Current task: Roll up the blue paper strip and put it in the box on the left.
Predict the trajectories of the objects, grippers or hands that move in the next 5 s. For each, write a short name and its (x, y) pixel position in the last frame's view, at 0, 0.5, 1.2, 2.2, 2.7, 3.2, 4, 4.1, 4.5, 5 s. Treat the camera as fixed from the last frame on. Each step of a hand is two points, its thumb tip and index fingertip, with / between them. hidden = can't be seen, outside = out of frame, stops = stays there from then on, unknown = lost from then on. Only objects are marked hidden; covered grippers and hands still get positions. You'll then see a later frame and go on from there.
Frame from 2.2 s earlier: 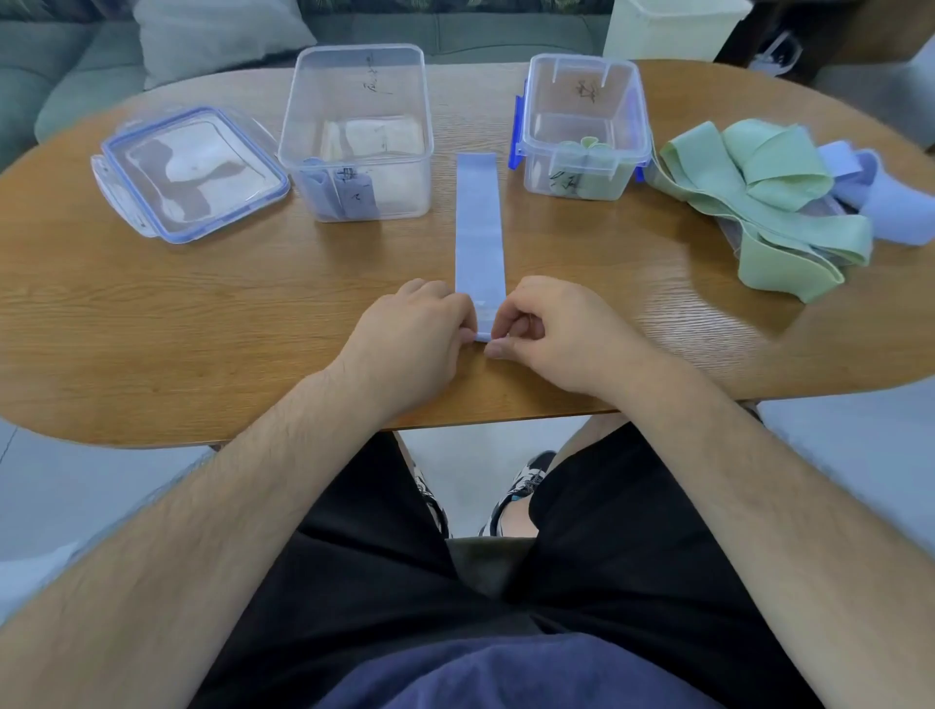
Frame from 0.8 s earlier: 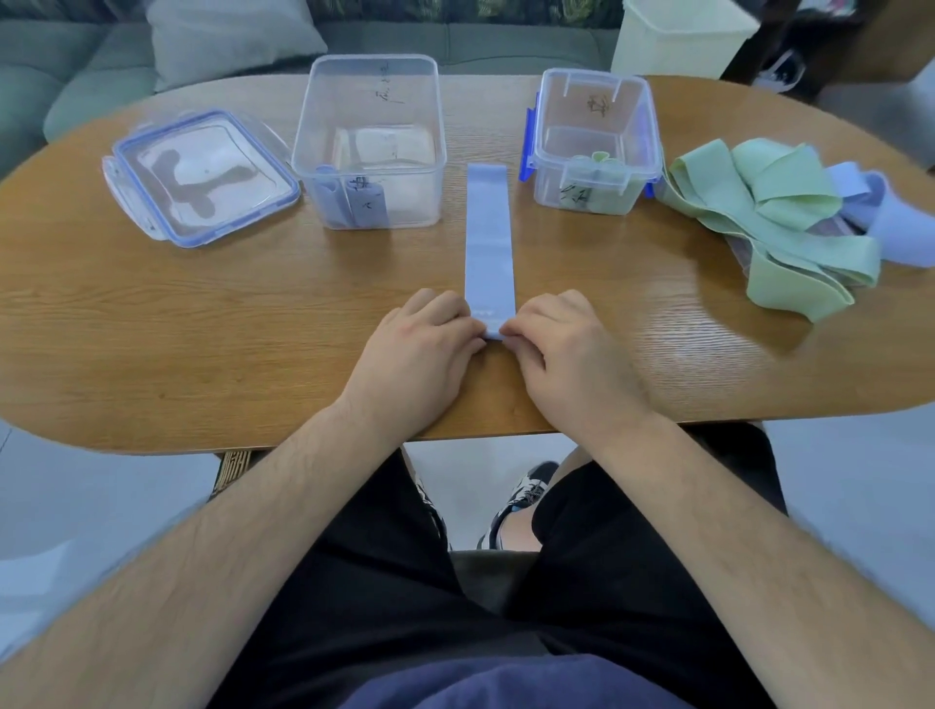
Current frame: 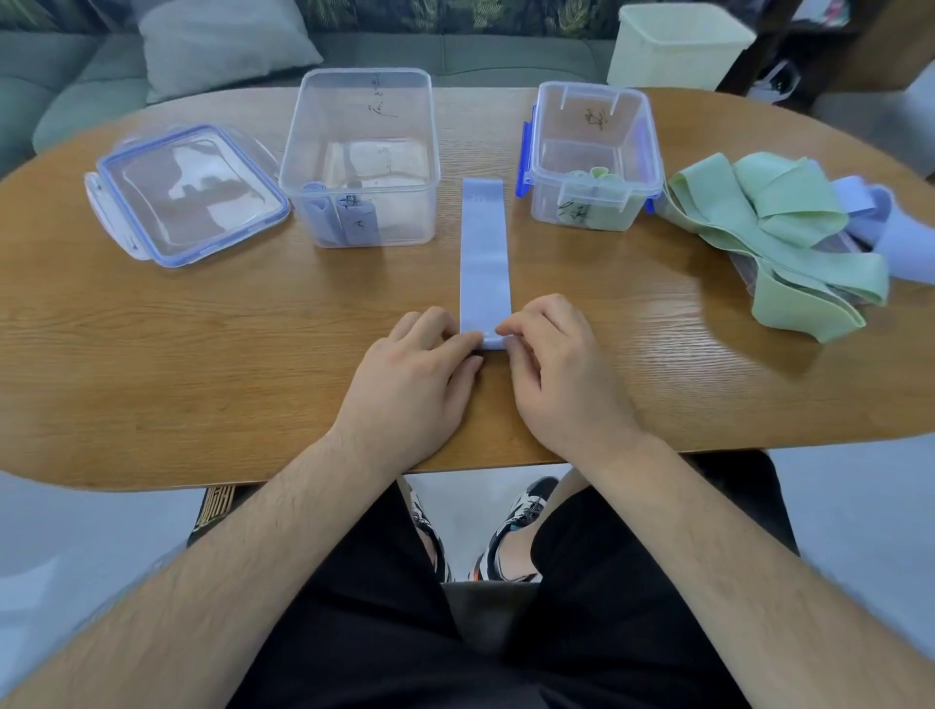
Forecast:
blue paper strip: (485, 265) (486, 257) (485, 250) (484, 240) (485, 233) (484, 267) (493, 266) (492, 265) (492, 267) (493, 258)
left hand: (472, 353)/(473, 339) (480, 351)/(483, 330) (469, 334)/(482, 303) (478, 300)/(477, 271) (475, 288)/(466, 272) (476, 305)/(469, 307) (474, 295)/(475, 265) (475, 295)/(472, 270) (484, 308)/(474, 293) (483, 274)/(478, 273)
right hand: (518, 339)/(507, 339) (510, 327)/(505, 331) (513, 319)/(504, 305) (513, 297)/(502, 281) (508, 277)/(501, 257) (509, 317)/(506, 304) (505, 307)/(502, 293) (503, 304)/(503, 292) (504, 314)/(505, 297) (511, 285)/(504, 270)

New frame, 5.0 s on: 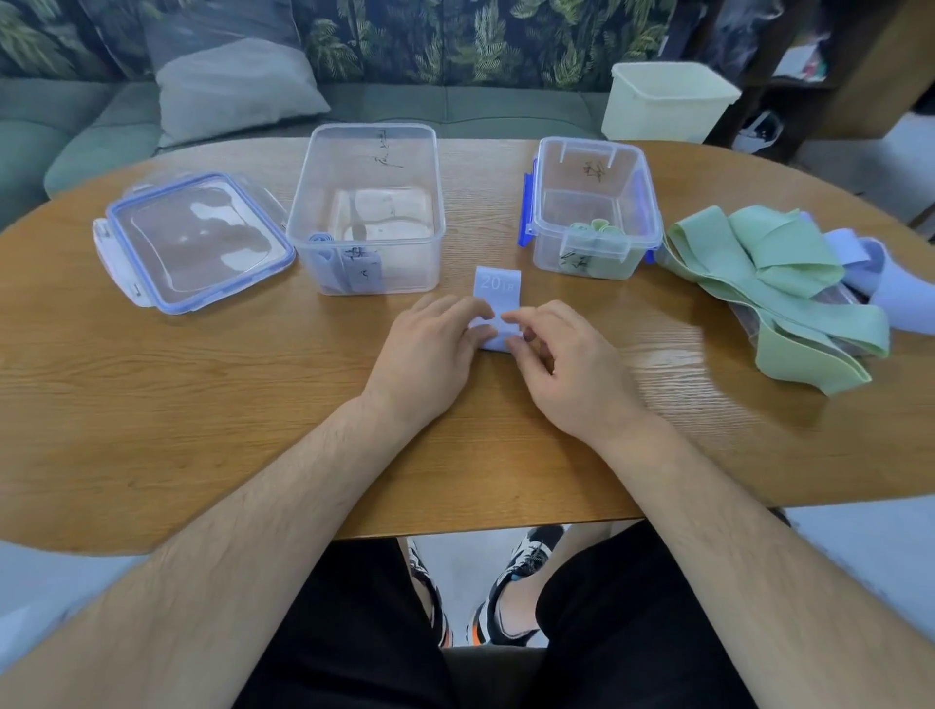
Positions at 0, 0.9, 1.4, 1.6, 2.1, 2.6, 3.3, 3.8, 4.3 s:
blue paper strip: (497, 308) (498, 296) (501, 349) (505, 339) (489, 335) (483, 334) (462, 319) (423, 311) (378, 220)
left hand: (487, 325)/(481, 322) (486, 318)/(484, 298) (476, 361)/(491, 331) (490, 360)/(491, 322) (498, 349)/(491, 315) (501, 345)/(496, 299) (474, 329)/(453, 260) (436, 316)/(424, 254) (373, 275)/(322, 225)
right hand: (514, 336)/(508, 320) (508, 319)/(512, 294) (515, 331)/(519, 354) (502, 351)/(519, 341) (500, 324)/(490, 328) (491, 325)/(483, 310) (467, 319)/(462, 294) (427, 295)/(426, 293) (375, 220)/(386, 207)

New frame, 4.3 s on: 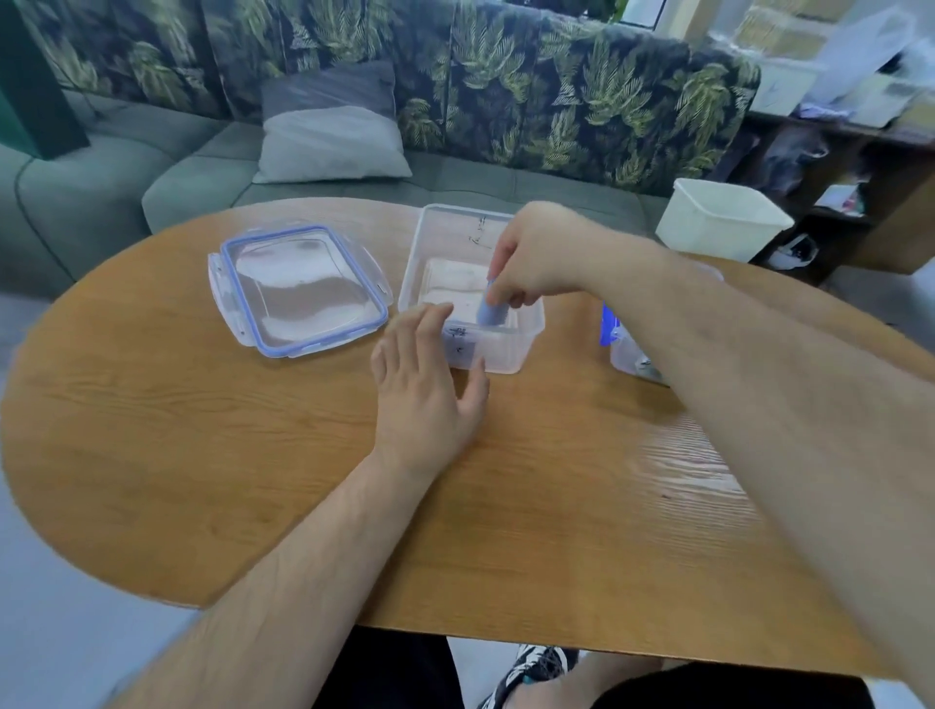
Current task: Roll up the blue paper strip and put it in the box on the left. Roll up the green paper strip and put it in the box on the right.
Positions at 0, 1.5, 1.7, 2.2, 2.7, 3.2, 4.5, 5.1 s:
blue paper strip: (492, 310) (490, 346) stops
green paper strip: (856, 443) (856, 443) (856, 443) (856, 443) (856, 443) (834, 404) (792, 383) (623, 371)
left hand: (476, 358)/(442, 307) (462, 354)/(448, 319) (462, 354)/(450, 319) (461, 342)/(456, 321) (680, 395)/(681, 397) (819, 437)/(808, 392) (843, 276)/(809, 298) (662, 268)/(674, 279)
right hand: (489, 308)/(497, 297) (480, 321)/(491, 329) (478, 318)/(493, 331) (481, 293)/(486, 312) (689, 402)/(678, 412) (850, 464)/(833, 462) (855, 280)/(800, 330) (670, 211)/(672, 240)

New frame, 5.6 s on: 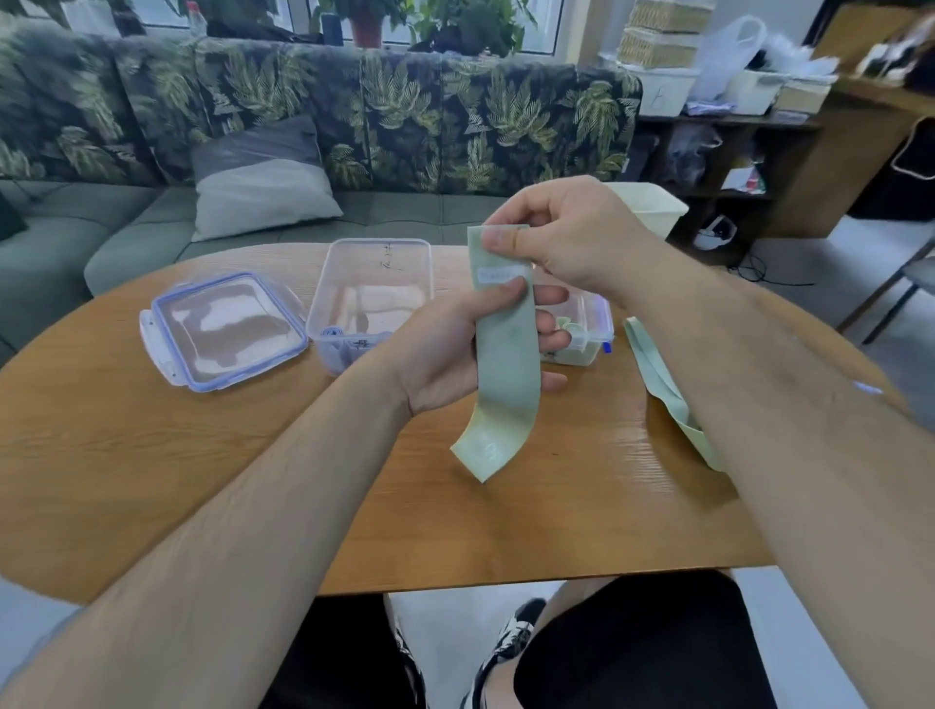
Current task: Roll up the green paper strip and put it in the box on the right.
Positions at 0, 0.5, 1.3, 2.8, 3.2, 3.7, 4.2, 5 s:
green paper strip: (507, 355) (497, 370) (465, 396) (467, 416) stops
left hand: (530, 290)/(562, 310) (527, 386)/(553, 408) (490, 432)/(515, 442) (460, 452)/(450, 410) (456, 501)/(456, 491) (458, 506)/(454, 493) (470, 495)/(461, 489) (442, 489)/(455, 489)
right hand: (485, 237)/(487, 237) (484, 248)/(485, 254) (476, 385)/(449, 384) (490, 452)/(487, 416) (484, 487)/(478, 482) (482, 499)/(488, 496) (480, 492)/(486, 498) (493, 485)/(481, 489)

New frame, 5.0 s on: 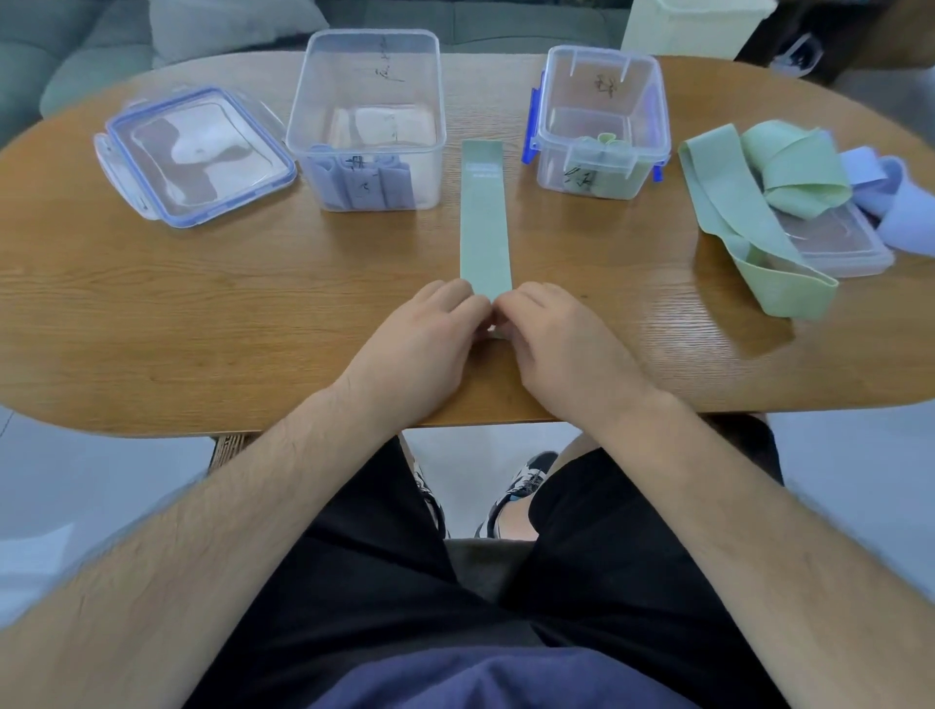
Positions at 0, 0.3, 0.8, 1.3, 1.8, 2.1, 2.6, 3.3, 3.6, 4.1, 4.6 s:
left hand: (458, 329)/(472, 330) (457, 325)/(472, 329) (476, 340)/(475, 335) (478, 313)/(475, 309) (464, 305)/(475, 303) (451, 314)/(468, 315) (472, 315)/(467, 314) (470, 319)/(469, 315) (471, 314)/(466, 317) (471, 307)/(463, 316) (475, 308)/(474, 310)
right hand: (514, 326)/(501, 330) (520, 334)/(502, 332) (505, 338)/(503, 337) (513, 315)/(501, 320) (503, 307)/(500, 320) (520, 303)/(508, 309) (516, 319)/(508, 315) (516, 319)/(508, 317) (514, 313)/(506, 314) (515, 312)/(507, 310) (516, 305)/(507, 305)

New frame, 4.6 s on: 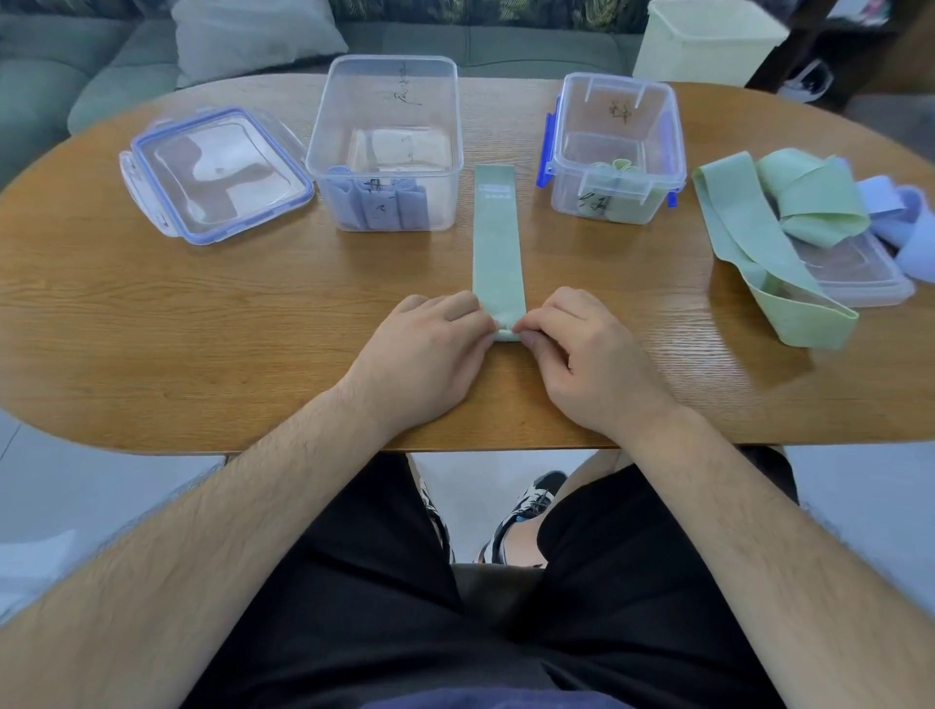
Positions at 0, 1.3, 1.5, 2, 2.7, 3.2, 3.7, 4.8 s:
green paper strip: (498, 254) (499, 247) (498, 246) (498, 243) (496, 236) (497, 231) (496, 224) (497, 282)
left hand: (489, 333)/(487, 333) (488, 321)/(484, 312) (491, 320)/(479, 317) (491, 310)/(469, 316) (494, 316)/(492, 269) (491, 292)/(496, 275) (491, 283)/(491, 260) (491, 344)/(483, 321)
right hand: (530, 330)/(521, 329) (520, 318)/(513, 320) (524, 315)/(515, 305) (518, 315)/(515, 311) (516, 301)/(515, 294) (526, 293)/(517, 282) (513, 281)/(512, 261) (522, 324)/(513, 315)

